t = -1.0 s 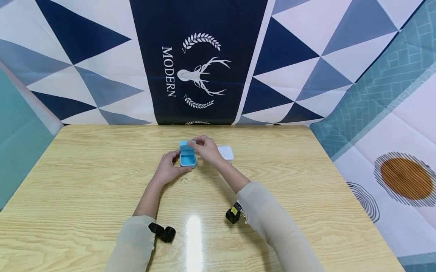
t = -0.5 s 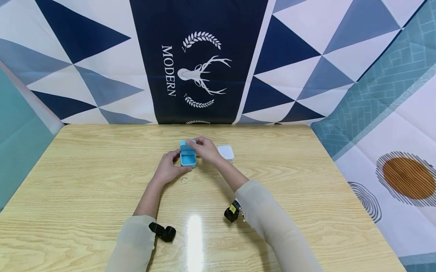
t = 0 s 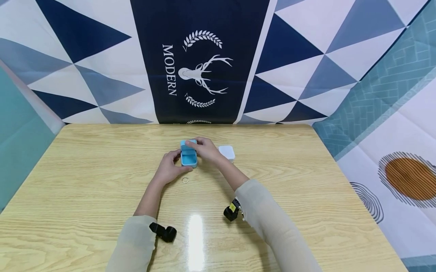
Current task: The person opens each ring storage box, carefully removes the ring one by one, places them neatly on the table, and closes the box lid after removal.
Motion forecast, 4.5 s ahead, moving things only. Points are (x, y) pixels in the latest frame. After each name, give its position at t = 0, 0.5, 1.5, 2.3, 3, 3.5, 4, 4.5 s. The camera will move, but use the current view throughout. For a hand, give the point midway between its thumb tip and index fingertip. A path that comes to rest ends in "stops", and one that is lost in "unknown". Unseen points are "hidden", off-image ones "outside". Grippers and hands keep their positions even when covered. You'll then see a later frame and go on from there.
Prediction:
right hand: (193, 142) (193, 143) (194, 146) (194, 148) (194, 148) stops

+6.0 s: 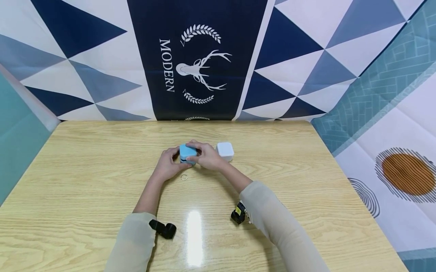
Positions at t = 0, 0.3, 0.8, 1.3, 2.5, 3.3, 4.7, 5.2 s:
left hand: (194, 154) (194, 154) (194, 155) (194, 155) (194, 154) (194, 154) (195, 151) (207, 154)
right hand: (192, 151) (192, 152) (192, 152) (193, 153) (193, 153) (194, 151) (208, 145) (218, 142)

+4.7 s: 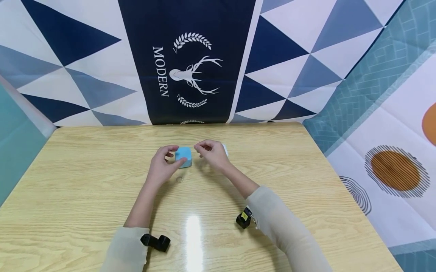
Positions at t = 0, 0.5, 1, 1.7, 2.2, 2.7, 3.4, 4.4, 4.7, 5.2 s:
left hand: (189, 153) (201, 155) (212, 157) (224, 159) (224, 157) stops
right hand: (201, 147) (212, 144) (222, 142) (235, 143) (235, 146) (231, 149) stops

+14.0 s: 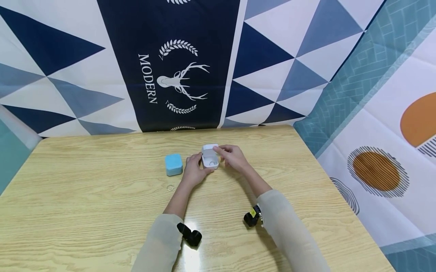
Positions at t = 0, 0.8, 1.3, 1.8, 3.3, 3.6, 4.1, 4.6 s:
right hand: (222, 148) (225, 154) (222, 156) (220, 158) stops

